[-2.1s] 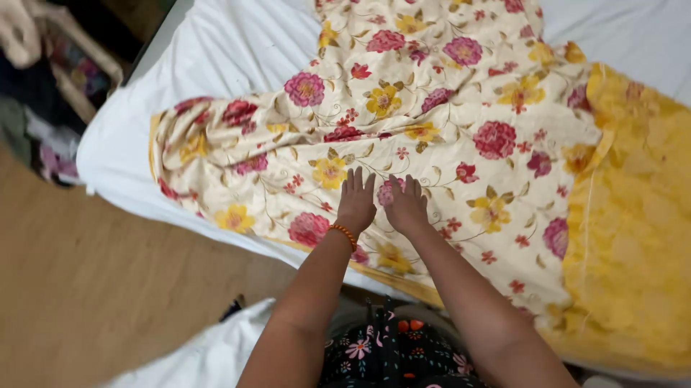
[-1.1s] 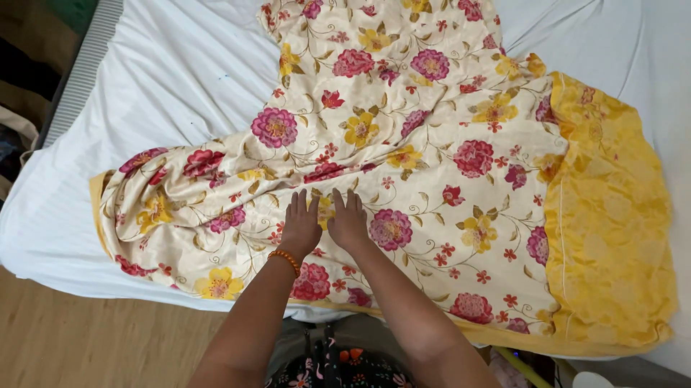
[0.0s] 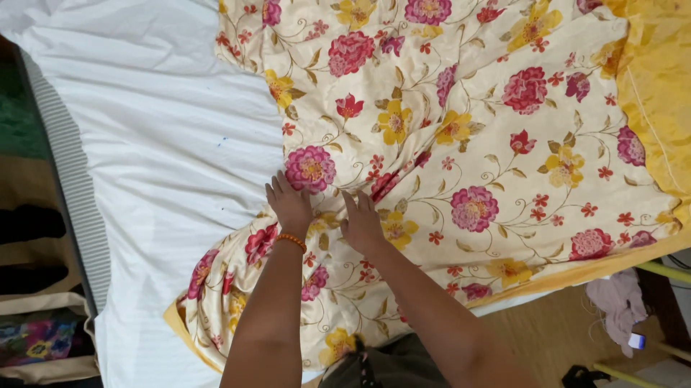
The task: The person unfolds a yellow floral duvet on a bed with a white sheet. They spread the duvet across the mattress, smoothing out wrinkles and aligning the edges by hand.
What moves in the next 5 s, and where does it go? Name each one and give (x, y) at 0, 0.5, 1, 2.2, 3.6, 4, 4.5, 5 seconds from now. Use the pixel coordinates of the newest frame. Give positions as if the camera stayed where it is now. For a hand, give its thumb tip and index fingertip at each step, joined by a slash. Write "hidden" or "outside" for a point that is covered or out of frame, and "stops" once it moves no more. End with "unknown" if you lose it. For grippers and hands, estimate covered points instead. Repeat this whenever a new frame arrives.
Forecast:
yellow floral duvet: (443, 151) (434, 157) (443, 140) (429, 139) (404, 141) (405, 145) (445, 153) (497, 179)
left hand: (307, 188)/(279, 171) (373, 214)/(375, 211) (309, 176)/(282, 159) (329, 208)/(321, 185) (330, 190)/(330, 190) (315, 194)/(304, 182) (429, 246)/(426, 206) (522, 261)/(532, 212)
right hand: (345, 222)/(347, 190) (363, 172)/(375, 155) (396, 177)/(406, 156) (329, 157)/(334, 154) (393, 208)/(387, 192) (367, 219)/(359, 208) (435, 252)/(438, 228) (535, 255)/(556, 222)

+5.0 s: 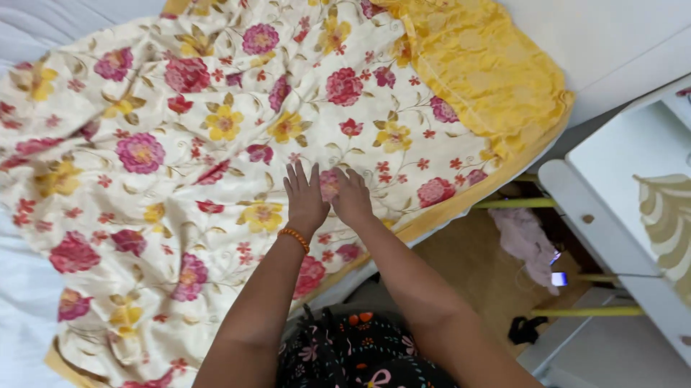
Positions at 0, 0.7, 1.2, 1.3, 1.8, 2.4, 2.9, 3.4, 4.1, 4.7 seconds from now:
yellow floral duvet: (275, 151) (218, 138) (265, 106) (286, 97) (377, 47) (367, 55) (354, 25) (303, 19) outside outside
left hand: (328, 207)/(314, 167) (331, 216)/(320, 172) (352, 191)/(338, 148) (367, 181)/(355, 140) (446, 150)/(442, 132) (448, 147)/(456, 140) (443, 121)/(438, 104) (389, 104)/(365, 70) (363, 89)/(337, 57) (324, 48)/(303, 12)
right hand: (335, 199)/(337, 169) (339, 209)/(345, 180) (365, 193)/(367, 167) (384, 183)/(388, 160) (481, 117)/(484, 103) (477, 123)/(483, 108) (456, 109)/(451, 87) (402, 103)/(397, 72) (368, 81)/(352, 51) (346, 43)/(331, 9)

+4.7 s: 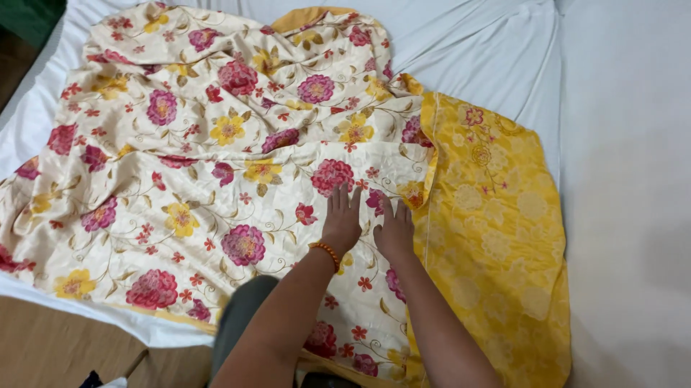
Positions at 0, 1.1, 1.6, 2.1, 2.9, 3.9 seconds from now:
yellow floral duvet: (286, 194) (348, 128) (351, 134) (376, 64) (397, 147) (400, 193)
left hand: (354, 222)/(356, 187) (395, 145)/(390, 117) (399, 137)/(394, 123) (436, 38)/(424, 5) (414, 180)/(404, 155) (420, 210)/(415, 191)
right hand: (376, 229)/(385, 197) (408, 159)/(420, 137) (398, 151)/(420, 131) (468, 39)/(491, 10) (467, 164)/(465, 167) (521, 213)/(528, 204)

